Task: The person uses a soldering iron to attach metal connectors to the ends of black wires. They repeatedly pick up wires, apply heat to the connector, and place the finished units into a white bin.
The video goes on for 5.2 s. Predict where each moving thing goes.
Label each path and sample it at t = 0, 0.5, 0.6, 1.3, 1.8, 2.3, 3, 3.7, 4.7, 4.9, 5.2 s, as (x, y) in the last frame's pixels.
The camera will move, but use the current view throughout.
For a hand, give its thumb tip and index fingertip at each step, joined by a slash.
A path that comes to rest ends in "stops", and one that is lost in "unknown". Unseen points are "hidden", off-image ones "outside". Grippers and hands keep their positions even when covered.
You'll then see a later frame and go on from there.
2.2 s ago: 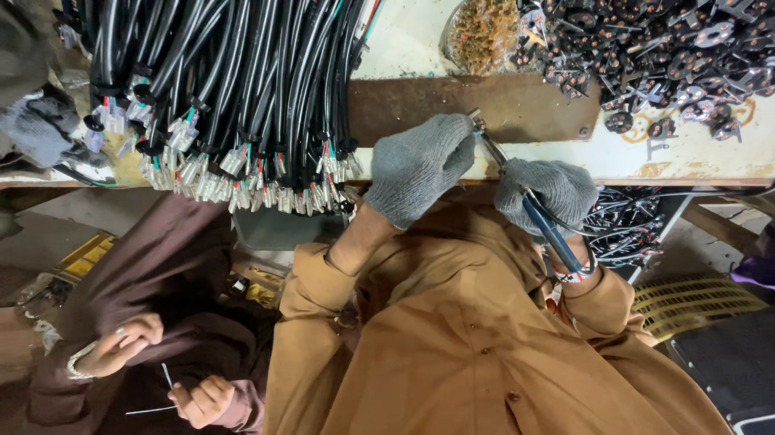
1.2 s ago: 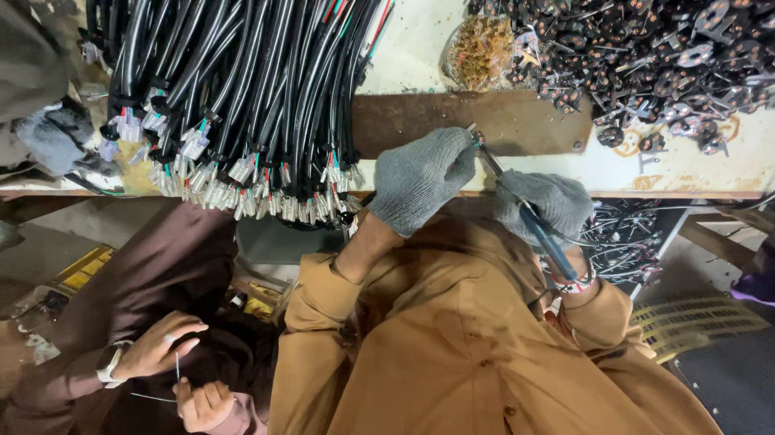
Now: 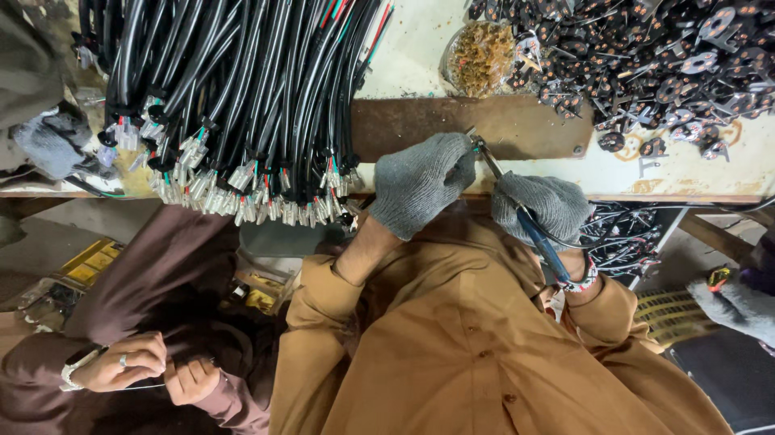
blue-handled soldering iron: (523, 215) (526, 218) (526, 215) (592, 203) (602, 154) (545, 109) (574, 201) (519, 189) (546, 202) (554, 203) (537, 194)
black cable with red and green leads: (455, 167) (456, 167) (455, 164) (451, 168) (420, 170) (417, 166) (416, 167) (456, 170) (444, 181) (431, 179) (447, 180)
round metal connector: (475, 141) (475, 143) (474, 140) (475, 138) (442, 143) (438, 137) (439, 139) (474, 147) (473, 147) (452, 135) (478, 137)
left hand: (471, 165)/(467, 148) (470, 163)/(467, 145) (472, 167)/(466, 147) (468, 152)/(471, 139) (443, 164)/(437, 147) (436, 159)/(434, 148) (437, 162)/(429, 146) (475, 162)/(461, 163) (457, 181)/(457, 180) (445, 181)/(444, 176) (460, 185)/(455, 177)
right hand: (496, 198)/(509, 183) (494, 197)/(505, 182) (496, 199)/(510, 185) (582, 180)/(590, 165) (554, 109)/(590, 122) (502, 78)/(536, 82) (502, 170)/(548, 157) (494, 164)/(499, 157) (489, 178)/(516, 177) (503, 180)/(542, 179) (488, 174)/(525, 169)

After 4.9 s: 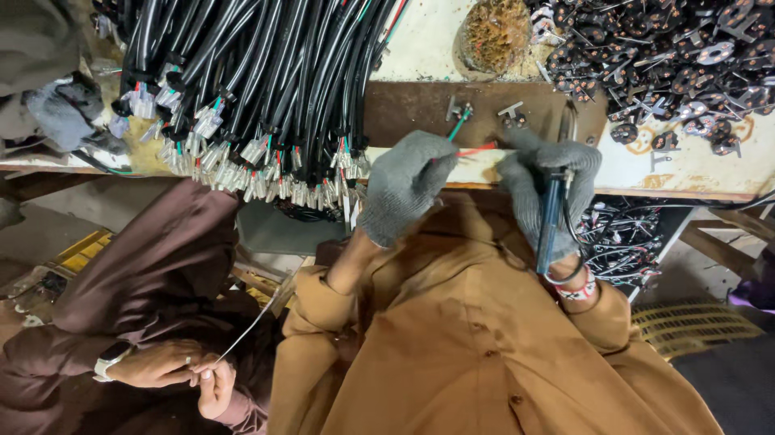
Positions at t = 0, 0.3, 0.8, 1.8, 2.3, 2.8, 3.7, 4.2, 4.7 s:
blue-handled soldering iron: (558, 185) (542, 175) (550, 173) (530, 162) (524, 175) (536, 168) (554, 216) (530, 205) (526, 203)
black cable with red and green leads: (438, 155) (454, 157) (452, 166) (445, 169) (447, 152) (463, 147) stops
round metal connector: (461, 111) (486, 114) (486, 120) (475, 125) (473, 133) (485, 134) (482, 130) stops
left hand: (453, 157)/(451, 152) (467, 162)/(463, 154) (473, 167)/(470, 158) (467, 169)/(467, 161) (466, 144)/(464, 135) (475, 141)/(472, 134) (474, 137)/(463, 139) (479, 138)/(466, 139) (476, 142)/(472, 138)
right hand: (507, 162)/(547, 161) (494, 156)/(531, 150) (491, 164)/(535, 144) (473, 142)/(516, 133) (472, 162)/(511, 147) (480, 147)/(520, 137) (517, 176)/(520, 180) (502, 176)/(519, 179) (499, 188)/(516, 183)

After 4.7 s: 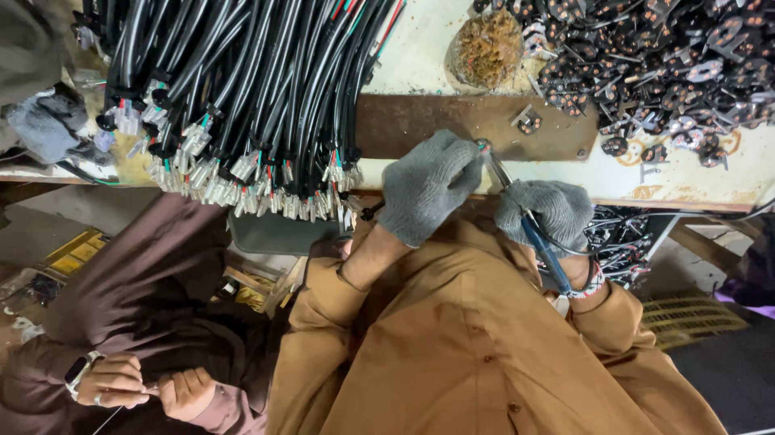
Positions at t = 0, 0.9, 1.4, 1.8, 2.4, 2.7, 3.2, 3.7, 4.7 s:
blue-handled soldering iron: (528, 220) (530, 218) (529, 218) (532, 215) (544, 218) (607, 258) (525, 198) (597, 242) (535, 191)
black cable with red and green leads: (461, 167) (463, 168) (462, 167) (460, 172) (459, 173) (427, 172) (425, 163) (447, 166) (469, 170)
round metal connector: (483, 146) (485, 146) (483, 148) (483, 150) (483, 152) (453, 150) (449, 144) (470, 144) (489, 155)
round metal connector: (528, 121) (528, 121) (528, 121) (528, 121) (528, 121) (528, 121) (486, 128) (499, 119) (499, 119)
left hand: (478, 159)/(474, 156) (478, 155)/(472, 155) (478, 161)/(471, 159) (477, 166)/(470, 162) (477, 163)/(472, 158) (452, 160)/(445, 159) (440, 157)/(436, 153) (461, 152)/(456, 155) (483, 159)/(482, 144)
right hand: (501, 204)/(518, 200) (503, 204)/(518, 191) (500, 198)/(519, 195) (500, 197)/(519, 193) (535, 191)/(550, 175) (539, 214)/(556, 192) (494, 172)/(510, 164) (529, 205)/(547, 193) (510, 158)/(526, 159)

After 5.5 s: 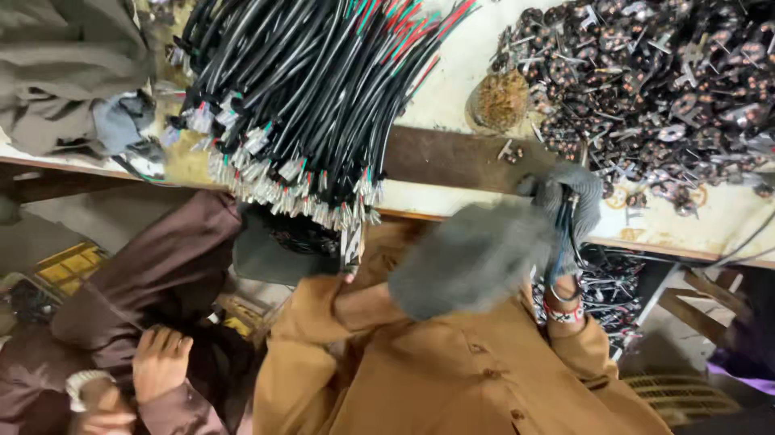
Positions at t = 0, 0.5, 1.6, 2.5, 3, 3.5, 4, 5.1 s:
blue-handled soldering iron: (569, 208) (568, 205) (550, 223) (548, 241) (557, 231) (564, 231) (565, 236) (536, 239)
round metal connector: (511, 152) (511, 152) (511, 152) (511, 152) (511, 152) (511, 152) (511, 152) (496, 161)
black cable with red and green leads: hidden hidden (469, 210) (463, 213) (466, 219) (469, 217) (464, 209) (466, 185)
left hand: (332, 208)/(319, 194) (319, 98)/(300, 68) (478, 212)/(478, 199) (467, 209)/(473, 200) (484, 219)/(484, 212) (487, 215)/(488, 206) (489, 207)/(479, 192) (487, 175)/(484, 168)
right hand: (549, 173)/(558, 173) (550, 180)/(555, 174) (494, 210)/(539, 204) (494, 215)/(502, 222) (499, 213)/(550, 205) (496, 223)/(547, 200) (521, 202)/(557, 203) (519, 216)/(526, 210)

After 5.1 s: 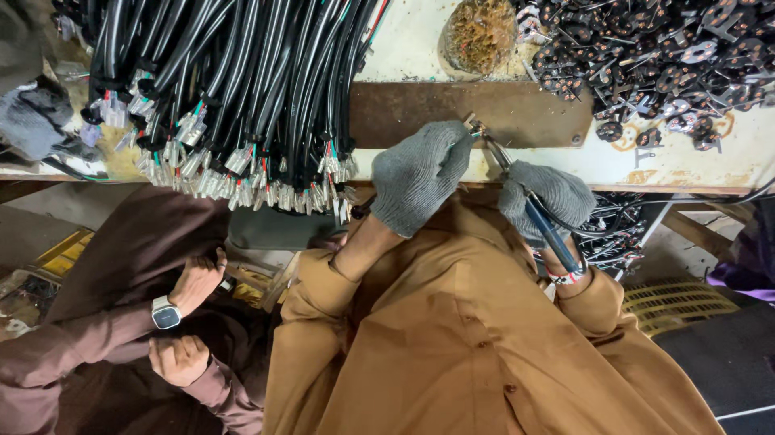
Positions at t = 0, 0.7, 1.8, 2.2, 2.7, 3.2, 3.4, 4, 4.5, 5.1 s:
blue-handled soldering iron: (530, 204) (525, 202) (528, 200) (528, 196) (527, 195) (530, 194) (574, 191) (581, 94) (591, 96) (531, 172)
round metal connector: (475, 126) (473, 123) (472, 124) (471, 127) (471, 123) (472, 127) (467, 129) (443, 124) (439, 125) (446, 124)
black cable with red and green leads: (446, 157) (451, 155) (450, 156) (449, 160) (449, 157) (450, 160) (447, 162) (426, 153) stops
left hand: (468, 143)/(464, 136) (471, 143)/(465, 137) (471, 148)/(464, 136) (473, 150)/(466, 138) (471, 149)/(465, 137) (470, 153)/(463, 140) (468, 150)/(461, 144) (443, 136)/(438, 134) (437, 131)/(435, 132) (445, 145)/(441, 136)
right hand: (509, 181)/(517, 173) (497, 176)/(508, 174) (500, 175)/(515, 167) (498, 181)/(509, 164) (499, 175)/(510, 161) (508, 183)/(522, 170) (545, 163)/(568, 145) (544, 48)/(573, 45) (573, 47)/(573, 46) (487, 146)/(504, 137)

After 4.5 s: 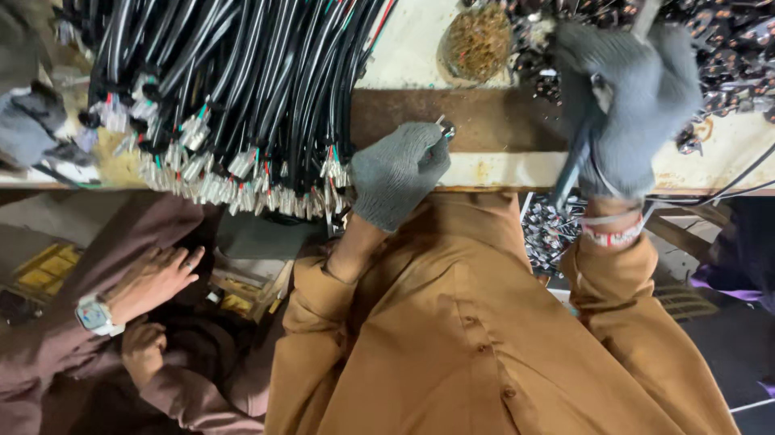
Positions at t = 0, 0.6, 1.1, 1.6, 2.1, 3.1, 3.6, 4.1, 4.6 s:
blue-handled soldering iron: (599, 103) (536, 177) (513, 195) (559, 228) (547, 219) (523, 187) (540, 196) (537, 193) (555, 191)
round metal connector: (446, 128) (452, 127) (451, 129) (452, 133) (468, 138) (470, 142) (470, 136) (476, 139) (481, 143)
black cable with red and green leads: (427, 155) (432, 155) (432, 158) (432, 161) (444, 163) (441, 159) (436, 173) (449, 167) (447, 173)
round metal connector: hidden hidden hidden (495, 149) (499, 155) (520, 114) stops
left hand: (443, 135)/(442, 135) (451, 148)/(447, 139) (446, 136)/(441, 145) (449, 144)/(446, 139) (461, 156)/(458, 150) (453, 157)/(456, 151) (462, 169)/(461, 158) (467, 169)/(466, 161) (471, 169)/(472, 160)
right hand: (582, 54)/(582, 53) (492, 150)/(510, 141) (513, 159)/(506, 143) (509, 170)/(528, 165) (521, 177)/(527, 177) (471, 171)/(504, 155) (482, 170)/(533, 161) (484, 171)/(522, 158) (491, 166)/(543, 152)

